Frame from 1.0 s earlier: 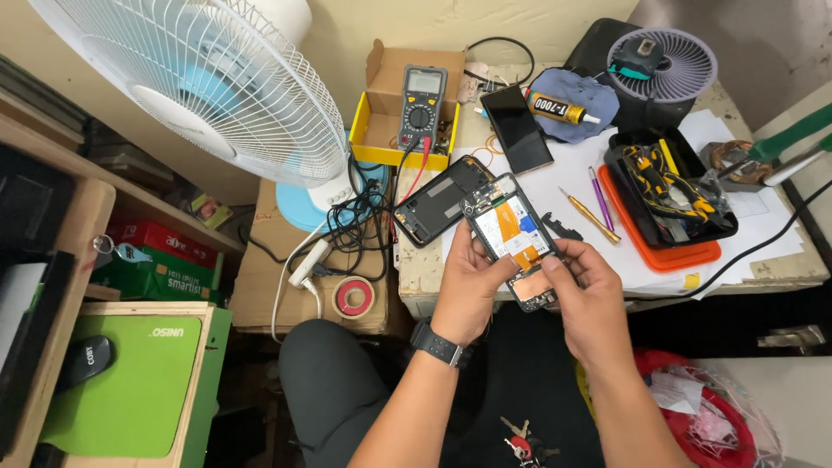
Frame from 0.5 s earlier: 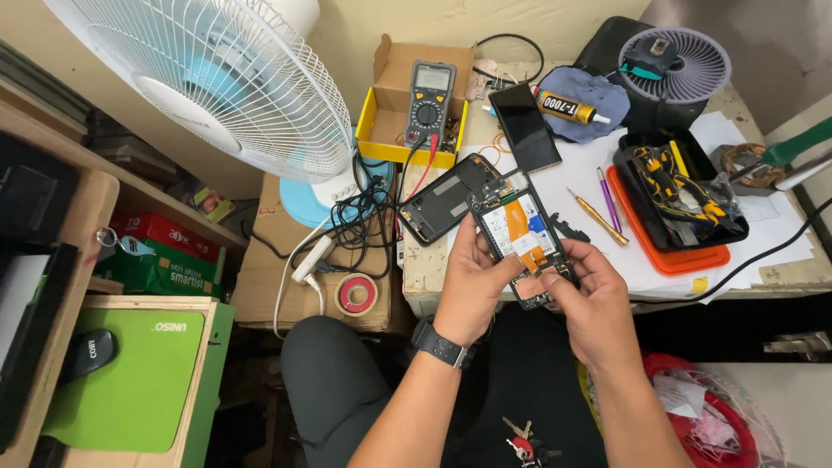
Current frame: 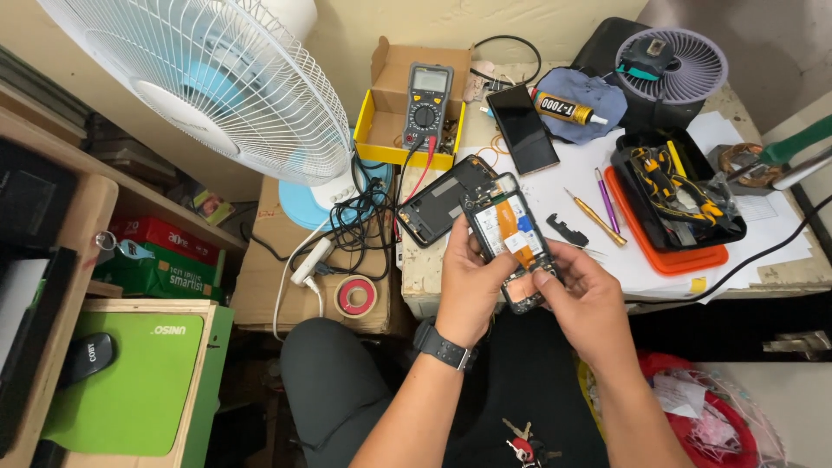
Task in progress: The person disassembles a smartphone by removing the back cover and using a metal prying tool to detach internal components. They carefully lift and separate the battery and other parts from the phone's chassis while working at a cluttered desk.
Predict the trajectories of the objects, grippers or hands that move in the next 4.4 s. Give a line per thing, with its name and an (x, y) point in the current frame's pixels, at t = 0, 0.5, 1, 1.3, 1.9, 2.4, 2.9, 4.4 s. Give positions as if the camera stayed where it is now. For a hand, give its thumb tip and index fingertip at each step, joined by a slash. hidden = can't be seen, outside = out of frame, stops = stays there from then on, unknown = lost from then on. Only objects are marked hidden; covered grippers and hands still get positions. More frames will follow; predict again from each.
opened smartphone with exposed battery and orange flex cable: (512, 244) (511, 244) (518, 243) (508, 250) (513, 257) (509, 256) (511, 256) (531, 294)
left hand: (519, 253)/(488, 203) (514, 258)/(485, 206) (522, 270)/(497, 215) (515, 264)/(485, 211) (531, 267)/(495, 219) (516, 268)/(486, 218) (516, 259)/(489, 215) (548, 279)/(538, 243)
right hand: (537, 275)/(544, 245) (534, 271)/(534, 266) (532, 279)/(534, 272) (537, 276)/(535, 273) (558, 283)/(549, 270) (540, 284)/(537, 272) (550, 273)/(545, 268) (548, 231)/(544, 225)

